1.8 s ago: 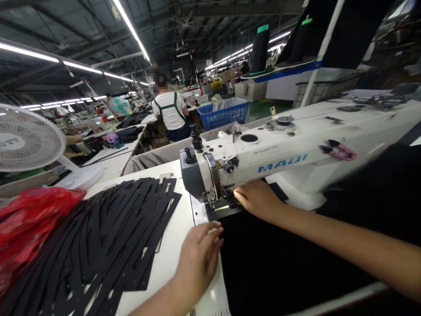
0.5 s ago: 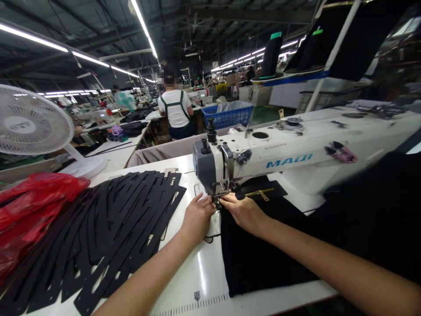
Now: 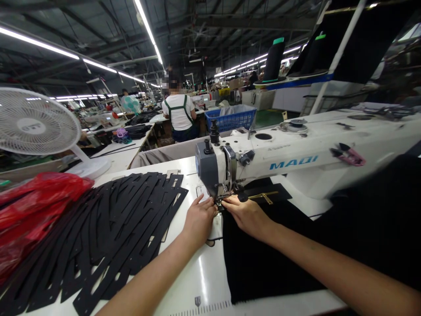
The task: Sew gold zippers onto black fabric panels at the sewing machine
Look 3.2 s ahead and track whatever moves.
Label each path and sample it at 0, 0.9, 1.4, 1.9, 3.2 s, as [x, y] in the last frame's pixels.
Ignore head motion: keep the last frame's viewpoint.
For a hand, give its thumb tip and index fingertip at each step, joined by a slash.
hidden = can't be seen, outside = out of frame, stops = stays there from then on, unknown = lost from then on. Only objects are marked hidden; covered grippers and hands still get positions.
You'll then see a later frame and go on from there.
black fabric panel with gold zipper: [266, 246] [265, 242] [280, 255] [286, 279] [250, 315]
left hand: [217, 210]/[219, 214] [215, 209]/[219, 212] [218, 269]/[226, 243] [231, 272]/[219, 240] outside/[188, 290]
right hand: [231, 208]/[219, 205] [228, 206]/[220, 203] [236, 297]/[247, 231] outside/[252, 252] [257, 305]/[252, 253]

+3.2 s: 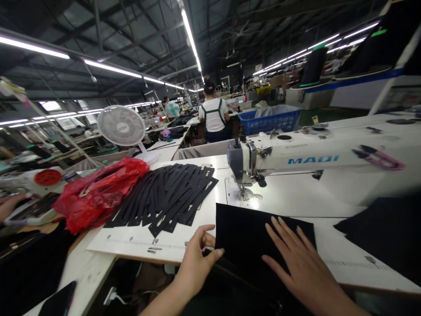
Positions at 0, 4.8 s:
right hand: [264, 254]/[266, 225] [311, 276]/[287, 251]

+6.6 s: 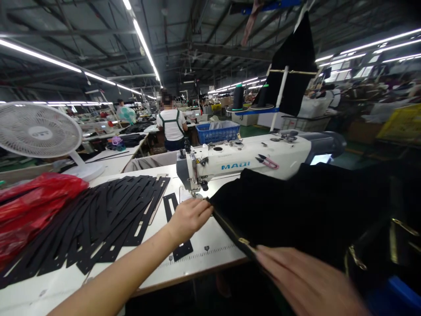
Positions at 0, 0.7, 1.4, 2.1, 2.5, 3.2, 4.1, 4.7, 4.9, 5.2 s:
black fabric panel with gold zipper: [270, 219] [243, 224] [244, 225] [242, 226] [244, 225] [243, 226] [239, 228] [237, 224] [242, 224] [237, 224]
left hand: [208, 211]/[213, 211] [217, 252]/[208, 206] [217, 251]/[206, 204] [215, 245]/[208, 205] [215, 246]/[208, 205] [215, 247]/[207, 206] [214, 256]/[204, 207] stops
right hand: [263, 286]/[244, 269] [240, 186]/[248, 194] [238, 183]/[239, 184] [272, 226]/[280, 233] [288, 242]/[291, 242] [296, 258]/[284, 236] [234, 200]/[240, 189] [239, 188]/[240, 186] [217, 215]/[216, 200] [239, 209]/[244, 193]

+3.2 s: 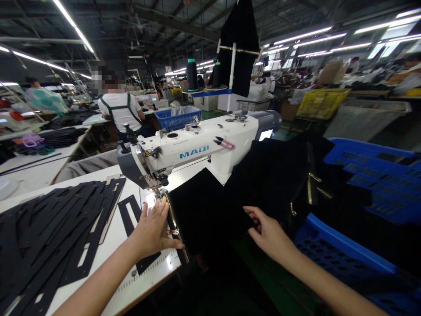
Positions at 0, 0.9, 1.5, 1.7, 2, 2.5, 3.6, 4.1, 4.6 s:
black fabric panel with gold zipper: [209, 213] [206, 216] [204, 213] [208, 212] [203, 214] [206, 212] [205, 217] [208, 224] [210, 221]
black slotted zipper facing strip: [137, 233] [137, 233] [137, 233] [137, 233] [137, 233] [137, 233] [150, 259] [158, 264] [178, 250]
left hand: [183, 245]/[171, 204] [183, 255]/[169, 205] [184, 253]/[169, 204] [184, 253]/[169, 204] [184, 252]/[170, 204] [169, 242]/[168, 243] [147, 286]/[148, 242] [134, 241]/[149, 222] [159, 228]/[168, 214]
right hand: [253, 227]/[243, 211] [199, 189]/[204, 177] [203, 176]/[204, 174] [182, 211]/[180, 194] [204, 197]/[208, 180] [182, 211]/[181, 195] [175, 215]/[169, 205] [175, 224]/[170, 211] [178, 222]/[169, 210]

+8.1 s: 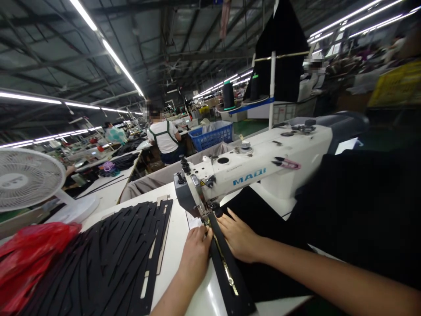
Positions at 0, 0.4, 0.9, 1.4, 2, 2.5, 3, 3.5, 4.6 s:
black fabric panel with gold zipper: [260, 241] [261, 242] [264, 245] [261, 237] [247, 219] [248, 216] [246, 216] [248, 214] [244, 207]
black slotted zipper facing strip: [224, 261] [220, 254] [220, 246] [220, 243] [214, 229] [210, 228] [215, 234] [216, 230] [214, 220]
left hand: [207, 240]/[216, 231] [207, 254]/[218, 237] [213, 264]/[222, 250] [212, 256]/[221, 249] [208, 237]/[214, 233] [201, 244]/[204, 239] [212, 258]/[218, 245] [224, 264]/[226, 261] [210, 242]/[215, 236]
right hand: [219, 235]/[208, 220] [238, 303]/[231, 291] [243, 308]/[233, 305] [242, 300]/[234, 298] [227, 259]/[224, 263] [212, 242]/[216, 236] [218, 226]/[215, 230] [215, 211]/[216, 215] [227, 242]/[216, 240]

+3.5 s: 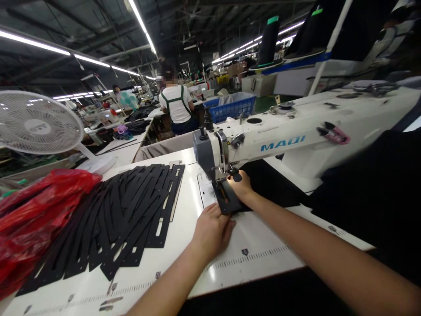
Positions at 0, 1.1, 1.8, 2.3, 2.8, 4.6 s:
black fabric panel with gold zipper: [263, 184] [260, 177] [258, 176] [254, 175] [255, 175] [256, 202]
black slotted zipper facing strip: [226, 195] [226, 185] [221, 187] [219, 187] [220, 186] [253, 199]
left hand: [232, 222]/[233, 221] [219, 203]/[225, 199] [220, 197]/[222, 201] [219, 192]/[219, 195] [217, 191]/[218, 195] [255, 251]/[266, 242]
right hand: [226, 179]/[226, 183] [237, 205]/[225, 202] [230, 197]/[221, 194] [227, 190]/[219, 193] [223, 192]/[216, 196] unknown

